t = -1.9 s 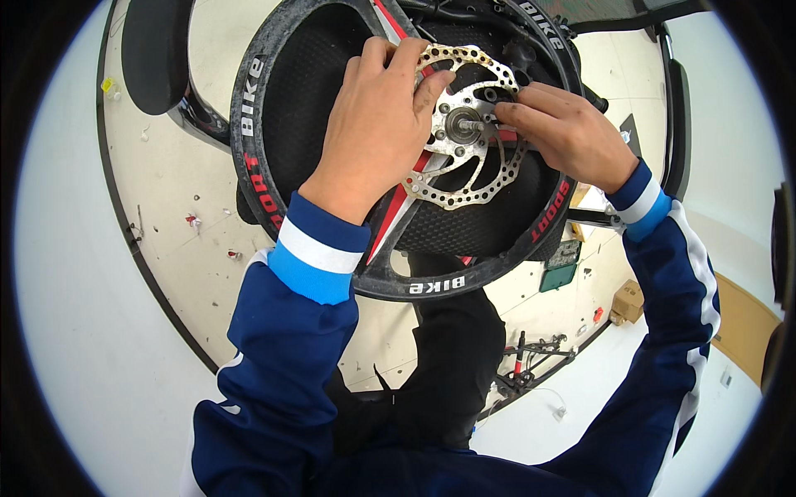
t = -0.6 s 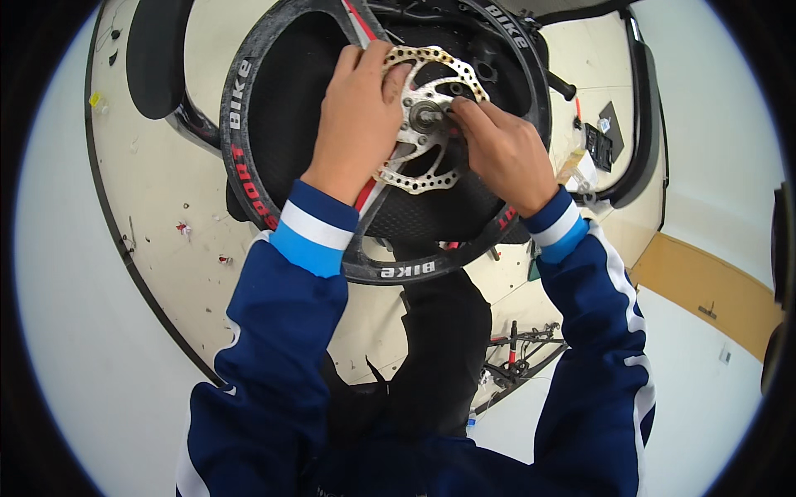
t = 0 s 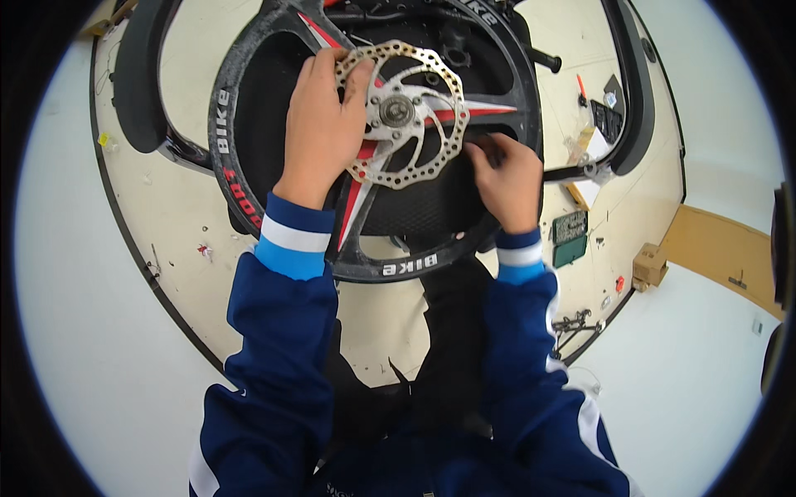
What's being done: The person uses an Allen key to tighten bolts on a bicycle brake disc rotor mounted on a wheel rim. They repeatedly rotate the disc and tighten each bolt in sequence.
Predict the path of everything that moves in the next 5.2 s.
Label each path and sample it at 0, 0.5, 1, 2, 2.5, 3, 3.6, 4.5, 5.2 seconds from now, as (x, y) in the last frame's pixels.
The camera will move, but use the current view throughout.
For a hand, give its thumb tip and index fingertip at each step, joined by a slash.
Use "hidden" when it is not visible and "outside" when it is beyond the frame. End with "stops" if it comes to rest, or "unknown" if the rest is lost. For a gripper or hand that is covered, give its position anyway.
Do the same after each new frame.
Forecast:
black bicycle wheel with silver brake disc: (381, 119) (376, 123) (374, 124) (377, 123) (376, 124) (377, 123) (383, 122) (384, 105) (387, 99)
black L-shaped Allen key: (488, 148) (461, 116) (456, 121) (461, 119) (456, 119) (461, 116) (495, 107) (459, 112) (475, 106)
left hand: (369, 61)/(348, 58) (377, 58)/(352, 53) (380, 68)/(356, 60) (378, 67)/(355, 60) (378, 68)/(355, 58) (412, 138)/(420, 114) (421, 130)/(421, 117) (423, 133)/(418, 122) (424, 137)/(417, 125)
right hand: (475, 143)/(484, 142) (432, 123)/(437, 115) (432, 125)/(437, 114) (433, 117)/(431, 110) (437, 120)/(437, 109) (437, 119)/(438, 111) (542, 87)/(504, 88) (484, 93)/(461, 103) (447, 118)/(445, 102)

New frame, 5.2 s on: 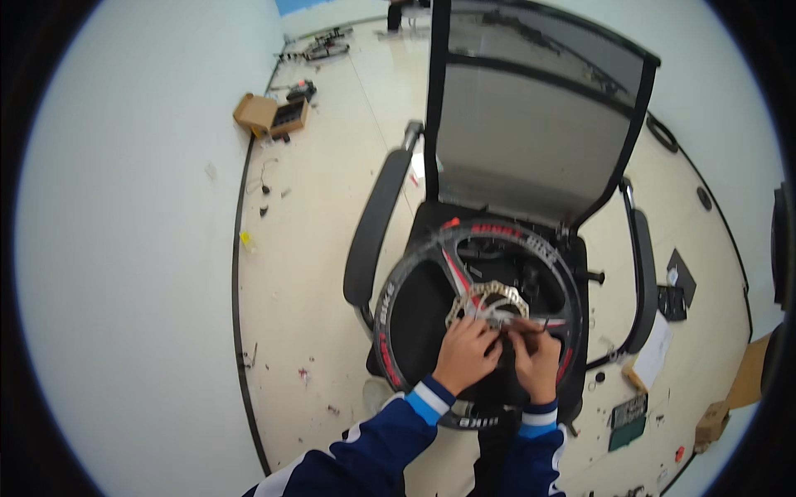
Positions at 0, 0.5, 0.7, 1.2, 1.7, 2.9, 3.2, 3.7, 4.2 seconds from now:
black bicycle wheel with silver brake disc: (480, 318) (479, 323) (476, 324) (476, 324) (468, 331) (467, 328) (497, 328) (478, 329) (475, 330)
black L-shaped Allen key: (530, 324) (519, 324) (515, 326) (527, 323) (506, 389) (360, 420) (434, 385) (532, 319) (523, 324)
right hand: (513, 332)/(512, 322) (502, 329)/(507, 323) (496, 331)/(501, 323) (511, 328)/(510, 322) (496, 397)/(497, 392) (425, 462)/(424, 455) (466, 428)/(469, 419) (516, 321)/(516, 319) (504, 328)/(511, 327)

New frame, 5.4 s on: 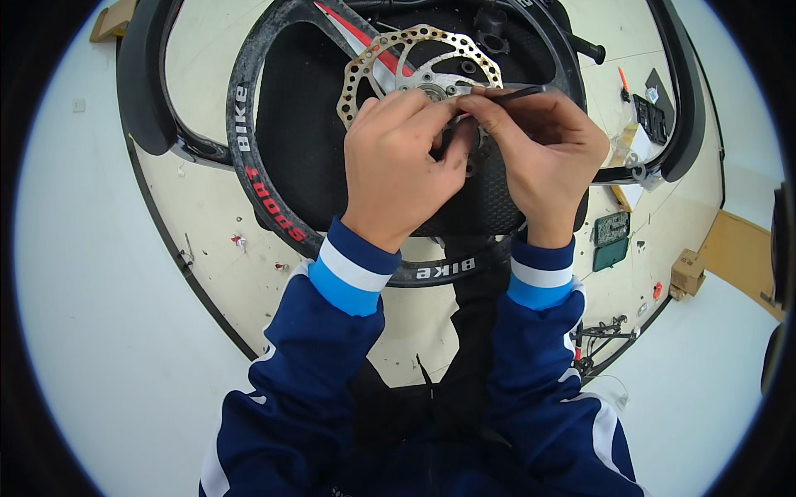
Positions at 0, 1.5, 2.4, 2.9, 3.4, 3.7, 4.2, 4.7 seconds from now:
black L-shaped Allen key: (507, 96) (491, 96) (484, 112) (533, 89) (471, 112) (467, 114) (465, 99) (469, 110)
left hand: (457, 129)/(456, 116) (454, 120)/(454, 109) (453, 127)/(458, 112) (439, 103)/(435, 83) (394, 80)/(384, 55) (408, 82)/(361, 44) (415, 80)/(369, 47) (423, 84)/(378, 52)
right hand: (478, 104)/(489, 90) (477, 97)/(482, 77) (458, 124)/(468, 86) (530, 94)/(529, 87) (483, 122)/(472, 101) (481, 124)/(463, 100) (488, 106)/(458, 93) (490, 134)/(466, 114)

